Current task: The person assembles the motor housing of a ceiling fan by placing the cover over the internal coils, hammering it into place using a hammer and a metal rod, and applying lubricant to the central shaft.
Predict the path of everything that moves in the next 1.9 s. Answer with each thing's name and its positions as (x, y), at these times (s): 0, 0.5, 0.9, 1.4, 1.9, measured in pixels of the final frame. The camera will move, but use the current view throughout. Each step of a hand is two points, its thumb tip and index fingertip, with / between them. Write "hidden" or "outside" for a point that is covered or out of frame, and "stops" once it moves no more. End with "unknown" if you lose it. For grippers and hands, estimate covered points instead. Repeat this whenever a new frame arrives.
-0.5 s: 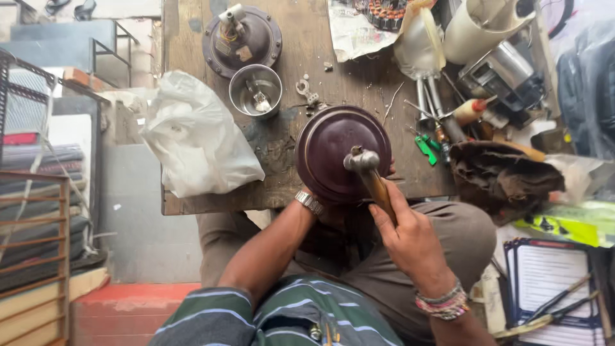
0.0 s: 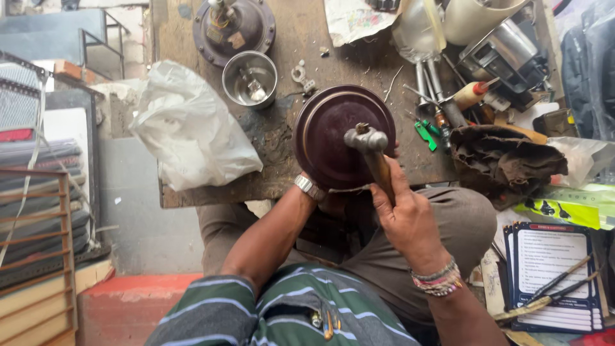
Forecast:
wooden-handled ball-peen hammer: (374, 159) (374, 162) (385, 151) (386, 149) (427, 152)
left hand: (339, 122)/(369, 122) (342, 125)/(374, 124) (343, 126)/(372, 125) (339, 123)/(365, 119) (342, 125)/(327, 101)
right hand: (380, 188)/(393, 155) (382, 194)/(393, 171) (375, 185)/(387, 155) (390, 181)/(401, 150) (442, 165)/(440, 144)

